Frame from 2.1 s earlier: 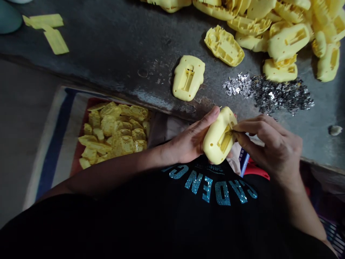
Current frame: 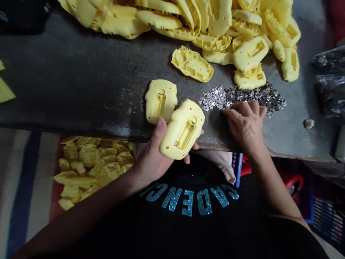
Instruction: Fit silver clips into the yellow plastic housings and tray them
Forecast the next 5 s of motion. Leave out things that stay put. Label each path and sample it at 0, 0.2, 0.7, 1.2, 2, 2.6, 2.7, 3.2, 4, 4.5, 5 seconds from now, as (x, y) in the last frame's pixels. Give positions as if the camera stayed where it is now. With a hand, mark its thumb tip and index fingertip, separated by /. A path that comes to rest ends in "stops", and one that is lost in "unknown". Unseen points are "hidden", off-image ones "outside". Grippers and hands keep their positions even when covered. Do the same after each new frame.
yellow plastic housing: (182, 129) (182, 132) (192, 138) (195, 141) (210, 157) (209, 159) (209, 158) (200, 159) (182, 163) (132, 171) hidden
small silver clip: hidden (225, 123) (225, 123) (225, 139) (227, 152) (216, 148) (215, 147) (208, 146) hidden hidden hidden
left hand: (164, 111)/(196, 120) (164, 113)/(198, 123) (182, 121)/(205, 129) (186, 123)/(208, 131) (204, 145)/(220, 142) (205, 150)/(216, 140) (205, 152)/(213, 140) (188, 144)/(217, 142) (173, 178)/(187, 147) (119, 184)/(128, 168) (165, 123)/(136, 83)
right hand: (227, 115)/(222, 115) (238, 128)/(234, 128) (233, 137)/(230, 137) (232, 143)/(226, 138) (229, 158)/(231, 158) (219, 149)/(221, 153) (219, 148)/(219, 153) (217, 153)/(205, 151) (185, 161)/(184, 135) (155, 147)/(148, 133) (216, 117)/(214, 116)

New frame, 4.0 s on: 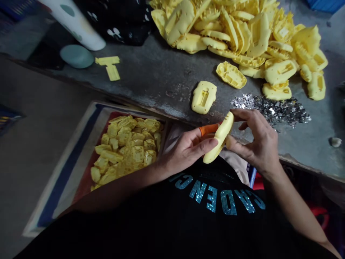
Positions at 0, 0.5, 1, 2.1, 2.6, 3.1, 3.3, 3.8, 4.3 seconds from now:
yellow plastic housing: (219, 137) (170, 144) hidden hidden hidden hidden hidden hidden hidden
yellow plastic housing: (204, 97) (204, 97) (204, 97) (220, 124) (221, 144) (223, 177) (212, 139) (213, 141) (226, 143)
left hand: (216, 141)/(221, 131) (163, 149)/(165, 144) (201, 114)/(190, 81) (204, 104)/(212, 106) unknown
right hand: (222, 136)/(227, 115) (194, 127)/(192, 116) (245, 113)/(244, 112) (233, 133)/(231, 116) (256, 128)/(251, 125) (270, 138)/(266, 136) (282, 141)/(280, 141) (276, 135)/(275, 136) (274, 139)/(273, 139)

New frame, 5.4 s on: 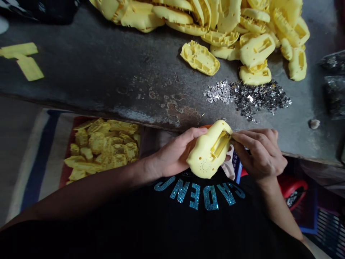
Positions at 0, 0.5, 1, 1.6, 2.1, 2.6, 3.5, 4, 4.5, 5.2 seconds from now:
yellow plastic housing: (210, 149) (209, 148) (209, 149) (210, 149) (212, 151) (211, 153) (211, 159) (187, 118) (203, 136) (207, 142)
small silver clip: hidden hidden hidden hidden hidden hidden (224, 119) (224, 119) (221, 129) (216, 136)
left hand: (215, 129)/(224, 134) (210, 129)/(225, 128) (211, 131)/(224, 130) (211, 132)/(220, 130) (214, 133)/(226, 127) (217, 139)/(224, 130) (214, 168)/(220, 149) (190, 149)/(199, 108) (194, 120)/(215, 130) (202, 125)/(224, 131)
right hand: (232, 139)/(232, 136) (234, 140)/(231, 137) (230, 137)/(233, 142) (229, 138)/(227, 137) (233, 140)/(232, 133) (225, 145)/(226, 129) (223, 147)/(226, 140) (225, 124)/(225, 117) (224, 134)/(221, 132) (221, 141)/(212, 138)

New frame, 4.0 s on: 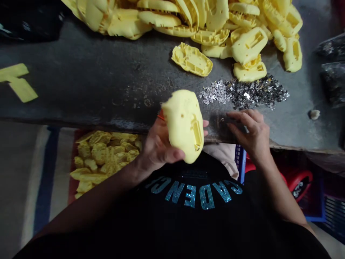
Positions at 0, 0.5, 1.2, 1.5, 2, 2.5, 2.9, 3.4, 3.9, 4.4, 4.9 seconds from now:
yellow plastic housing: (184, 125) (202, 140) (207, 146) (206, 146) (206, 145) (212, 148) (212, 147) (182, 124) (183, 122) (189, 132) (203, 145)
small silver clip: (222, 119) (219, 132) (214, 140) (215, 141) (216, 138) hidden hidden hidden hidden hidden hidden
small silver clip: hidden hidden hidden hidden hidden hidden hidden hidden (214, 111) (215, 110) (212, 136)
left hand: (190, 157)/(194, 112) (190, 127)/(213, 133) (199, 131)/(223, 133) (199, 131)/(223, 133) (195, 131)/(221, 136) (214, 157)/(217, 131) (210, 161)/(214, 148) (173, 123)/(184, 103) (176, 120)/(186, 111) (178, 124)/(198, 122) (196, 131)/(215, 134)
right hand: (224, 124)/(223, 117) (223, 136)/(220, 135) (220, 144)/(210, 143) (223, 144)/(213, 142) (226, 144)/(214, 141) (215, 146)/(214, 122) (217, 146)/(225, 123) (222, 114)/(221, 110) (219, 113)/(217, 114) (215, 110)/(213, 113) (212, 142)/(219, 135)

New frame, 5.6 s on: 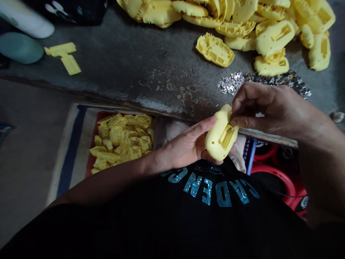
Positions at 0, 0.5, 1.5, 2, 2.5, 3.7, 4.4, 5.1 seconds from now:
yellow plastic housing: (222, 133) (220, 130) (214, 128) (156, 121) hidden hidden hidden hidden
yellow plastic housing: (215, 50) (215, 50) (215, 50) (215, 50) (206, 54) (227, 130) (224, 133) (225, 133)
small silver clip: hidden hidden hidden hidden hidden (249, 115) (241, 120) (242, 121)
left hand: (218, 114)/(234, 123) (215, 111)/(232, 119) (212, 131)/(219, 117) unknown
right hand: (231, 122)/(236, 116) (238, 117)/(244, 115) (219, 128)/(221, 99) (170, 108)/(158, 83) (207, 79)/(211, 57) (249, 123)/(250, 118) (245, 129)/(239, 119) (248, 123)/(244, 115)

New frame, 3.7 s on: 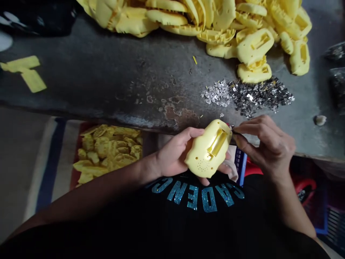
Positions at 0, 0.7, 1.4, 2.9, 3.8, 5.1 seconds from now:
yellow plastic housing: (209, 148) (206, 152) (205, 154) hidden (207, 124) (205, 142)
small silver clip: (232, 129) (225, 135) (226, 136) hidden hidden hidden
right hand: (234, 136)/(232, 134) (230, 142)/(220, 135) (232, 136)/(226, 130) (239, 128)/(237, 125) (245, 120)/(243, 119) (228, 140)/(228, 140)

